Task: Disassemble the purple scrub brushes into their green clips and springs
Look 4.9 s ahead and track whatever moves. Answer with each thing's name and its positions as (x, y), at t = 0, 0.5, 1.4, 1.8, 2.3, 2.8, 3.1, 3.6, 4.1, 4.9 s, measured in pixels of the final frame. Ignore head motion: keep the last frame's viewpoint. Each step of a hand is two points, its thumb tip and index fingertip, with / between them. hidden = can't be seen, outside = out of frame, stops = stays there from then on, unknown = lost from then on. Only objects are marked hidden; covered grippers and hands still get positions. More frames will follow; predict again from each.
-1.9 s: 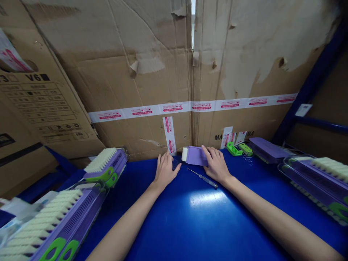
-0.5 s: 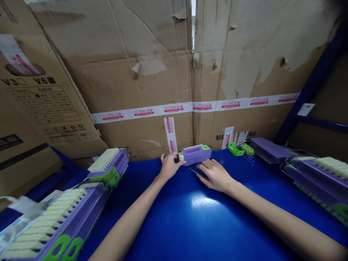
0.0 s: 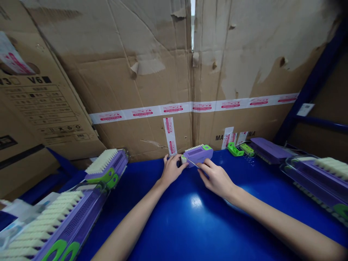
small screwdriver: (202, 170) (200, 170) (196, 170) (197, 169) (196, 170) (199, 169) (198, 169) (221, 149) hidden hidden
white lint roller in clear cover: (183, 159) (184, 160) (184, 162) (183, 161) (181, 162) (180, 162) (179, 160) (170, 156) (173, 157) (168, 156)
green U-shaped clip: (207, 147) (206, 147) (209, 149) (210, 150) (209, 151) (212, 152) (212, 152) (212, 152) (212, 152) (209, 152)
left hand: (187, 163)/(184, 158) (187, 163)/(185, 159) (187, 164)/(185, 161) (185, 163)/(184, 159) (183, 164)/(182, 160) (184, 161)/(179, 159) (183, 160)/(179, 156) (174, 156)/(170, 151) (178, 157)/(173, 152) (171, 154)/(169, 152)
right hand: (200, 170)/(195, 166) (197, 169)/(196, 168) (200, 179)/(191, 164) (200, 176)/(191, 163) (200, 177)/(191, 164) (201, 175)/(194, 163) (200, 174)/(192, 164) (219, 153)/(216, 144) (219, 160)/(216, 158) (216, 161)/(209, 150)

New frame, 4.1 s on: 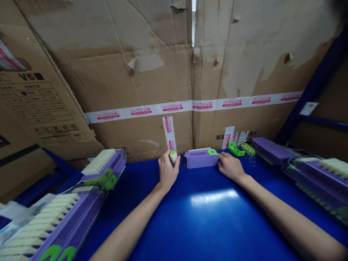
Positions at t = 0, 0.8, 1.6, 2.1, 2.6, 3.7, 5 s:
purple scrub brush body: (202, 158) (200, 158) (200, 158) (200, 158) (198, 155) (190, 154) (184, 156)
white lint roller in clear cover: (173, 157) (168, 157) (171, 160) (176, 163) (188, 174) (191, 173) hidden
green U-shaped clip: (212, 152) (210, 153) (210, 152) (210, 152) (208, 150) (203, 151) (194, 149)
left hand: (178, 157)/(172, 152) (171, 154)/(169, 152) (174, 158)/(170, 158) (184, 163)/(176, 156) (193, 175)/(193, 166) (180, 160)/(182, 150) (181, 160)/(176, 155)
right hand: (220, 160)/(217, 158) (217, 161)/(209, 150) (216, 161)/(209, 150) (210, 161)/(208, 150) (209, 158)/(207, 147) (197, 176)/(196, 175) unknown

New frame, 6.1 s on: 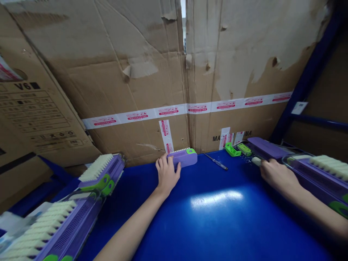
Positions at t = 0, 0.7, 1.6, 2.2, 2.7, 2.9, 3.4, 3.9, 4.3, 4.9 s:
purple scrub brush body: (182, 158) (182, 158) (181, 158) (187, 158) (186, 162) (186, 162) (186, 163) (187, 165) (187, 167) (186, 168)
green U-shaped clip: (191, 152) (191, 152) (191, 151) (200, 154) (198, 165) (196, 167) (196, 169) (196, 174) (195, 177) (198, 172)
left hand: (178, 162)/(173, 157) (178, 162)/(173, 157) (177, 162)/(173, 158) (179, 165)/(180, 162) (183, 168)/(178, 155) (186, 170)/(178, 155) (187, 172)/(179, 156) (189, 174)/(181, 156) (191, 177)/(184, 157) (190, 176)/(183, 155)
right hand: (262, 166)/(264, 170) (257, 162)/(261, 168) (229, 158)/(230, 155) (199, 155)/(199, 149) (197, 165)/(197, 153) (196, 167)/(196, 154) (196, 169)/(196, 152) (196, 175)/(193, 155) (197, 177)/(192, 159) (195, 177)/(191, 162)

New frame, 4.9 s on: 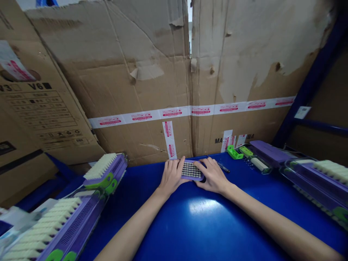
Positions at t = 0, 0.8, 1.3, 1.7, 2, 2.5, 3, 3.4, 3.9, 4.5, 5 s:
purple scrub brush body: (189, 170) (184, 167) (184, 165) (182, 164) (177, 162) (171, 161) stops
green U-shaped clip: (201, 173) (205, 168) (204, 168) (206, 165) (207, 163) stops
flat green plastic plate: hidden hidden hidden hidden (191, 157) (191, 157) (188, 174) (187, 172) (181, 163) (181, 168) (184, 164)
metal coil spring: hidden hidden hidden hidden (198, 160) (198, 160) (195, 168) (195, 170) (190, 168) (189, 168) (191, 171)
left hand: (192, 178)/(186, 156) (188, 179)/(181, 158) (187, 175)/(179, 158) (186, 173)/(177, 157) (181, 167)/(171, 156) (186, 171)/(181, 158) (187, 173)/(189, 167) (188, 176)/(188, 169) (181, 167)/(180, 174) (181, 162)/(182, 173) (185, 167)/(184, 172)
right hand: (197, 179)/(193, 164) (202, 174)/(200, 156) (200, 172)/(197, 165) (204, 163)/(202, 162) (215, 154)/(215, 154) (215, 154)/(215, 154) (209, 156)/(207, 161) (202, 164)/(199, 165) (199, 169)/(196, 167) (203, 174)/(193, 169) (203, 175)/(193, 170)

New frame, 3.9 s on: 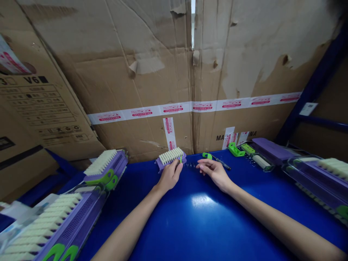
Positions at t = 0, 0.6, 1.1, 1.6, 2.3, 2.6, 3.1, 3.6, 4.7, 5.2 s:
flat green plastic plate: (181, 160) (181, 165) (184, 161) (193, 176) (195, 181) (195, 181) (195, 180) (195, 179) stops
metal coil spring: (190, 165) (190, 165) (192, 168) (197, 169) (196, 168) (194, 161) (203, 142) (242, 146) hidden (253, 163)
left hand: (182, 164)/(180, 171) (182, 159)/(182, 170) (186, 164)/(185, 168) (196, 180)/(191, 180) (198, 186)/(195, 183) (198, 186)/(195, 183) (198, 184)/(193, 182) (198, 183)/(194, 182) (198, 183)/(194, 181) (197, 180)/(195, 177)
right hand: (199, 166)/(197, 164) (204, 171)/(193, 166) (204, 172)/(193, 167) (206, 171)/(195, 165) (198, 170)/(194, 158) (195, 175)/(191, 168) (209, 151)/(209, 148) (244, 152)/(243, 148) (249, 156)/(249, 155) (209, 179)/(204, 171)

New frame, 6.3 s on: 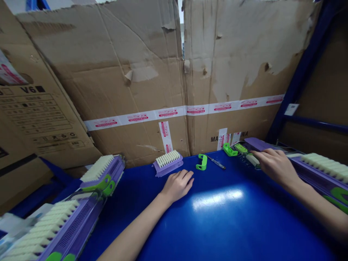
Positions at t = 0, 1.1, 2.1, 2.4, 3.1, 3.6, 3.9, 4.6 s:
green U-shaped clip: (202, 162) (202, 162) (215, 155) (235, 162) (238, 161) stops
left hand: (192, 179)/(193, 174) (191, 178)/(192, 173) (191, 178)/(192, 172) (191, 178)/(193, 172) (191, 178)/(192, 172) (191, 178)/(192, 172) (191, 178)/(192, 172) (174, 165)/(166, 157)
right hand: (259, 157)/(252, 153) (250, 158)/(249, 155) (222, 163)/(215, 162) (243, 167)/(237, 166) (241, 167)/(238, 166) (243, 165)/(239, 164) (230, 165)/(227, 161) (206, 175)/(200, 172)

